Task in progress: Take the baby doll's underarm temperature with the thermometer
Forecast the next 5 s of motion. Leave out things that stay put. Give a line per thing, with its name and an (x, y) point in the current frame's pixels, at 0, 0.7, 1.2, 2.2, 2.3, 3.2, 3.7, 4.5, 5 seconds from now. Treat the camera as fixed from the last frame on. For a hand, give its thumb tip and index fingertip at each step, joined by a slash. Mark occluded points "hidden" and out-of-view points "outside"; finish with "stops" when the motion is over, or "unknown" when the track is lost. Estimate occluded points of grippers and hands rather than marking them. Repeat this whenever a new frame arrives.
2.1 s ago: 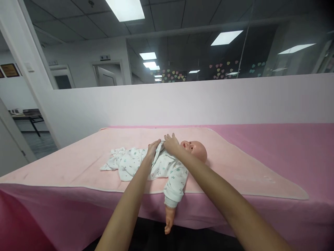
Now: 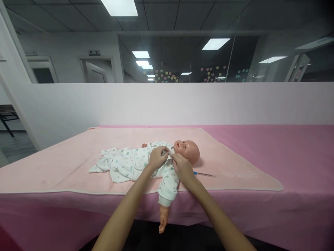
white patterned baby onesie: (142, 163) (140, 164) (140, 164) (139, 163) (139, 164) (135, 164) stops
left hand: (168, 154)/(171, 153) (168, 153)/(170, 151) (168, 155)/(170, 151) (166, 154)/(168, 152) (166, 154)/(167, 151) (156, 160)/(158, 156) (154, 156)/(156, 155) (156, 157)/(158, 156) (155, 157)/(158, 156)
right hand: (176, 161)/(170, 158) (170, 155)/(169, 154) (170, 155)/(168, 152) (171, 156)/(168, 155) (171, 156)/(168, 155) (160, 158)/(154, 159) (163, 158)/(160, 156) (159, 157)/(156, 158) (161, 156)/(157, 157)

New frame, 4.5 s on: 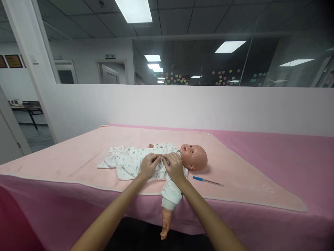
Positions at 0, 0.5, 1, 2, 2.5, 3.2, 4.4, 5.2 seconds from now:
white patterned baby onesie: (140, 162) (140, 163) (141, 163) (141, 163) (142, 163) (140, 163) (149, 165) (149, 165)
left hand: (161, 158)/(164, 157) (161, 158)/(164, 157) (163, 160)/(164, 158) (161, 162)/(162, 161) (163, 165)/(164, 166) (163, 164)/(159, 167) (147, 161)/(150, 160) (152, 162)/(154, 160)
right hand: (165, 158)/(161, 158) (166, 158)/(163, 158) (167, 158)/(164, 158) (167, 157)/(165, 158) (168, 157)/(165, 158) (170, 156)/(167, 157) (157, 162)/(155, 164) (157, 161)/(154, 162)

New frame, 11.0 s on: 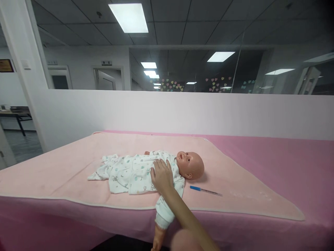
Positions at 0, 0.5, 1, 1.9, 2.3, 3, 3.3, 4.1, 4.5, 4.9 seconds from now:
blue-capped pen-like thermometer: (205, 190) (205, 190) (204, 191) (205, 190) (198, 125) (174, 155) (184, 166) (200, 186) stops
right hand: (153, 168)/(152, 164) (153, 168)/(152, 164) (210, 187)/(207, 184) (200, 186)/(202, 196) (189, 135)/(198, 150) (181, 128)/(181, 141) (197, 132)/(192, 125) (203, 178)/(204, 186) (202, 176)/(201, 171) (169, 168)/(162, 163)

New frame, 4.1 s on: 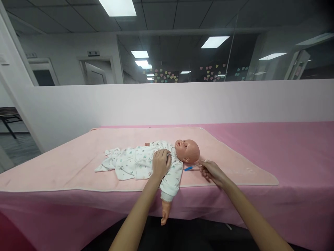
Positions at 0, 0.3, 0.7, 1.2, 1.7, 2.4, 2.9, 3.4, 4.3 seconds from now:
left hand: (170, 156)/(171, 154) (169, 156)/(171, 155) (166, 155)/(169, 153) (166, 154)/(168, 151) (168, 154)/(168, 153) (166, 153)/(167, 152) (166, 154)/(166, 150) (166, 155)/(167, 148) (165, 155)/(167, 152)
right hand: (198, 161)/(200, 167) (197, 159)/(196, 155) (168, 155)/(162, 151) (172, 154)/(166, 151) (172, 153)/(168, 150) (170, 152)/(169, 146) (170, 152)/(168, 147) stops

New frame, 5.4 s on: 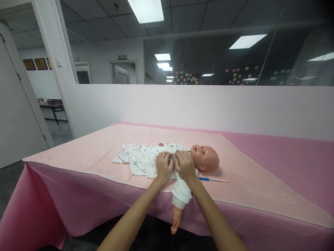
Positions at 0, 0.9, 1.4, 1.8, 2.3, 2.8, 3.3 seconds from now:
white patterned baby onesie: (152, 161) (165, 162) stops
left hand: (172, 157)/(174, 158) (161, 155)/(164, 156) (160, 158)/(164, 158) (160, 159)/(163, 159) (159, 157)/(161, 156) (156, 156)/(161, 152) (183, 159)/(184, 156)
right hand: (178, 157)/(174, 156) (178, 157)/(175, 157) (172, 157)/(170, 155) (164, 160)/(159, 156) (165, 159)/(161, 159) (218, 177)/(213, 174) (229, 181)/(225, 181)

